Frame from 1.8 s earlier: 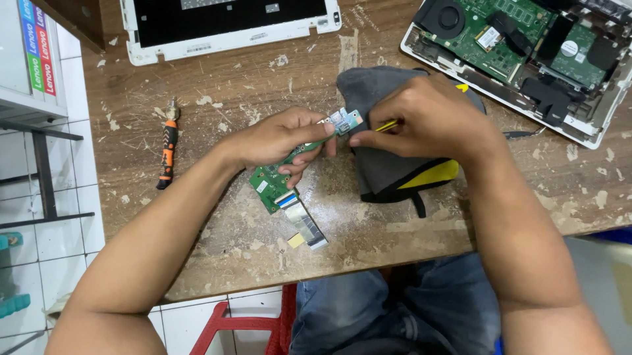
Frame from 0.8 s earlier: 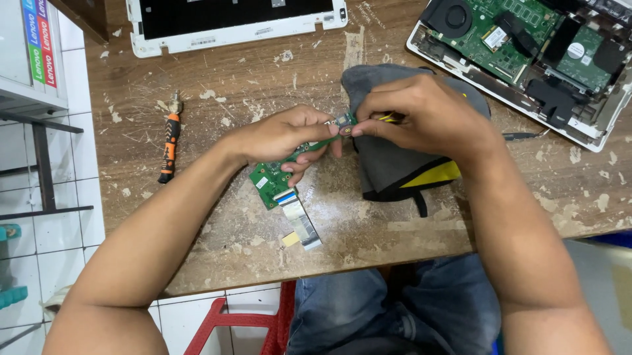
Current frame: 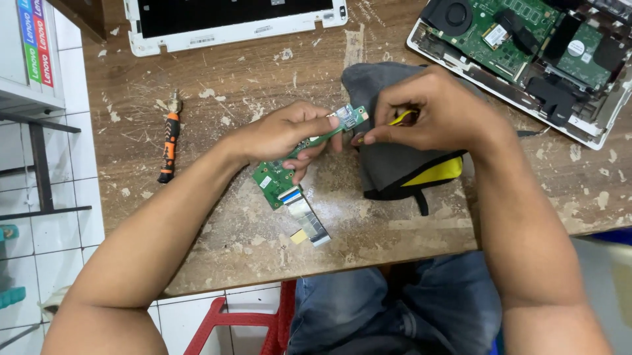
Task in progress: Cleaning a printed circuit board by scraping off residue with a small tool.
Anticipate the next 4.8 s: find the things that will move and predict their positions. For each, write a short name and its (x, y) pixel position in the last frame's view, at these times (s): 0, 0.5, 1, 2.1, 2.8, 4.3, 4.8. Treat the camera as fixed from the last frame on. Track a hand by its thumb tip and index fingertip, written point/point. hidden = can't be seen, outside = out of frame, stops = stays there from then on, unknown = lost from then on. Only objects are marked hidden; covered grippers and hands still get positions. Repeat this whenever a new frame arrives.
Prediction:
yellow and maroon toothbrush: (411, 112) (410, 106) (407, 105) (404, 96) (402, 104) (414, 91) (409, 94)
right hand: (368, 143)/(381, 136) (361, 136)/(398, 126) (354, 133)/(387, 122) (356, 118)/(387, 109) (356, 120)/(387, 116) (362, 96)/(395, 102) (358, 97)/(388, 99)

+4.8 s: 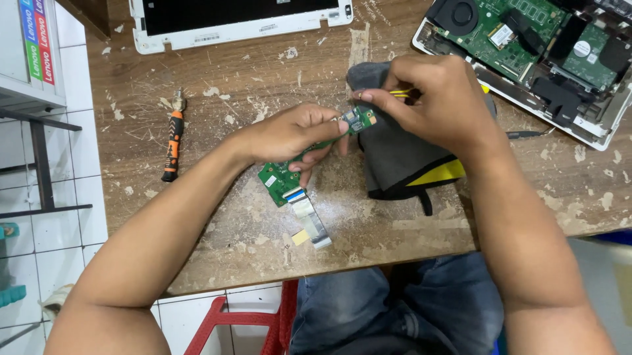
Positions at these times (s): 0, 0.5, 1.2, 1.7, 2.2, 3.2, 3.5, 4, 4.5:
yellow and maroon toothbrush: (414, 94) (419, 107) (411, 106) (406, 102) (418, 99) (429, 87) (424, 106) (411, 113) (404, 102)
left hand: (346, 132)/(340, 157) (346, 129)/(343, 154) (347, 130)/(342, 156) (343, 129)/(343, 153) (343, 127)/(342, 152) (343, 126)/(340, 153) (341, 122)/(341, 149) (341, 118)/(341, 145) (338, 104)/(343, 146)
right hand: (362, 96)/(393, 99) (376, 117)/(407, 120) (364, 118)/(401, 117) (353, 108)/(389, 112) (366, 108)/(404, 110) (379, 87)/(416, 97) (375, 126)/(418, 121) (366, 131)/(401, 124) (366, 111)/(383, 105)

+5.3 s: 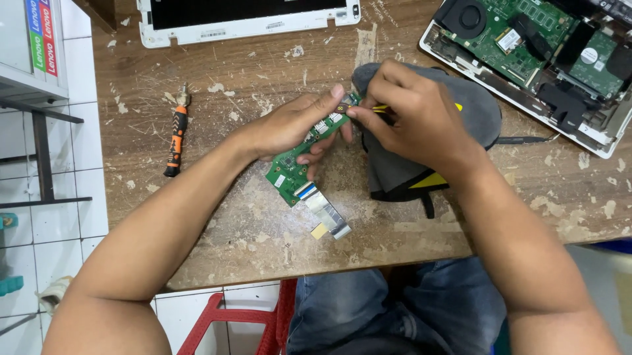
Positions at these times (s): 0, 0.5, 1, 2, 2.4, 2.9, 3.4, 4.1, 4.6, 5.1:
yellow and maroon toothbrush: (395, 109) (390, 115) (389, 112) (407, 112) (404, 105) (420, 103) (427, 90) (427, 84) (426, 85) (423, 90)
left hand: (341, 93)/(349, 144) (339, 87)/(351, 139) (338, 90)/(351, 138) (335, 80)/(352, 133) (341, 90)/(349, 136) (346, 111)/(343, 147) (347, 110)/(347, 147) (338, 88)/(348, 131) (328, 87)/(345, 125) (336, 91)/(359, 119)
right hand: (351, 111)/(374, 108) (345, 115)/(372, 118) (345, 107)/(371, 112) (366, 113)/(390, 114) (361, 108)/(386, 106) (376, 111)/(404, 109) (385, 86)/(407, 88) (394, 75)/(406, 76) (394, 79)/(408, 73) (387, 98)/(402, 92)

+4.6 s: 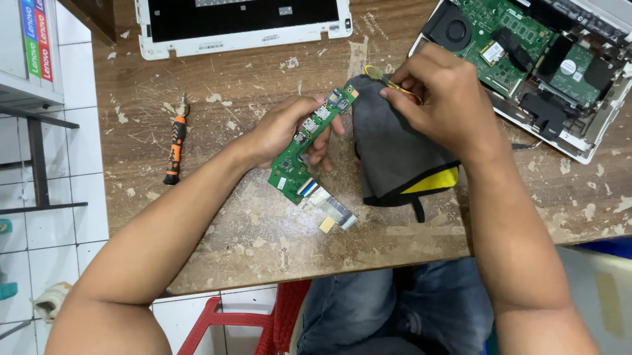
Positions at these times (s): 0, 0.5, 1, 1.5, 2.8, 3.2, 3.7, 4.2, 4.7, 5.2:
yellow and maroon toothbrush: (415, 96) (411, 102) (404, 94) (407, 95) (405, 92) (405, 100) (407, 114) (406, 95) (411, 90) (409, 96)
left hand: (321, 98)/(338, 134) (329, 103)/(351, 128) (331, 107)/(347, 132) (330, 109)/(337, 138) (335, 108)/(342, 140) (337, 110)/(344, 141) (330, 101)/(341, 129) (333, 103)/(345, 129) (338, 110)/(343, 140) (340, 113)/(351, 135)
right hand: (384, 90)/(397, 85) (378, 108)/(391, 103) (371, 108)/(378, 115) (374, 111)/(381, 118) (378, 105)/(389, 115) (375, 115)/(381, 121) (377, 128)/(383, 132) (371, 114)/(381, 112) (374, 102)/(392, 100) (372, 108)/(391, 106)

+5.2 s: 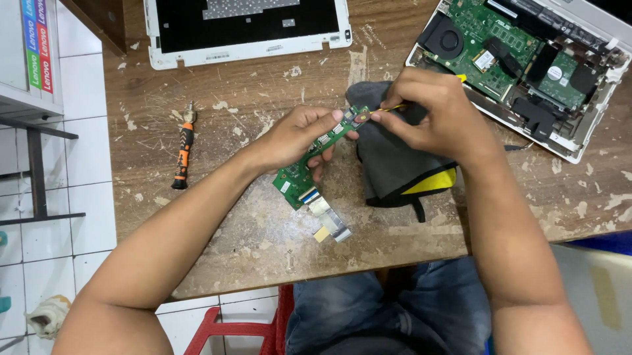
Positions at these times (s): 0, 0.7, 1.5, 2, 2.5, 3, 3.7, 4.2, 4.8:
green circuit board with ribbon cable: (311, 153) (312, 157) (313, 150) (311, 148) (310, 134) (297, 143) (316, 168) stops
yellow and maroon toothbrush: (408, 101) (410, 99) (427, 92) (433, 89) (427, 97) (415, 103) (396, 117) (393, 117) (385, 122)
left hand: (342, 117)/(352, 139) (346, 126)/(358, 146) (339, 115)/(354, 137) (339, 112)/(352, 134) (314, 88)/(337, 105) (320, 97)/(338, 111) (343, 143)/(372, 158) (347, 150)/(374, 160) (355, 141)/(332, 184)
right hand: (372, 113)/(391, 111) (368, 108)/(392, 106) (382, 92)/(410, 94) (388, 82)/(414, 88) (381, 95)/(408, 96) (372, 102)/(396, 103) (361, 121)/(378, 125) (359, 119)/(371, 122) (350, 121)/(360, 127)

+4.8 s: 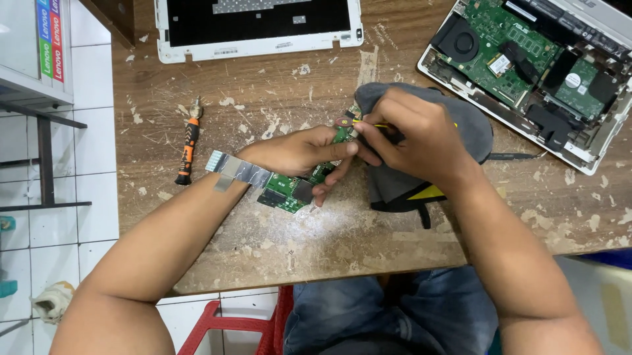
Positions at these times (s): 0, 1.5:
yellow and maroon toothbrush: (395, 125) (434, 114)
left hand: (364, 143)/(338, 186) (346, 121)/(334, 120)
right hand: (359, 122)/(369, 129) outside

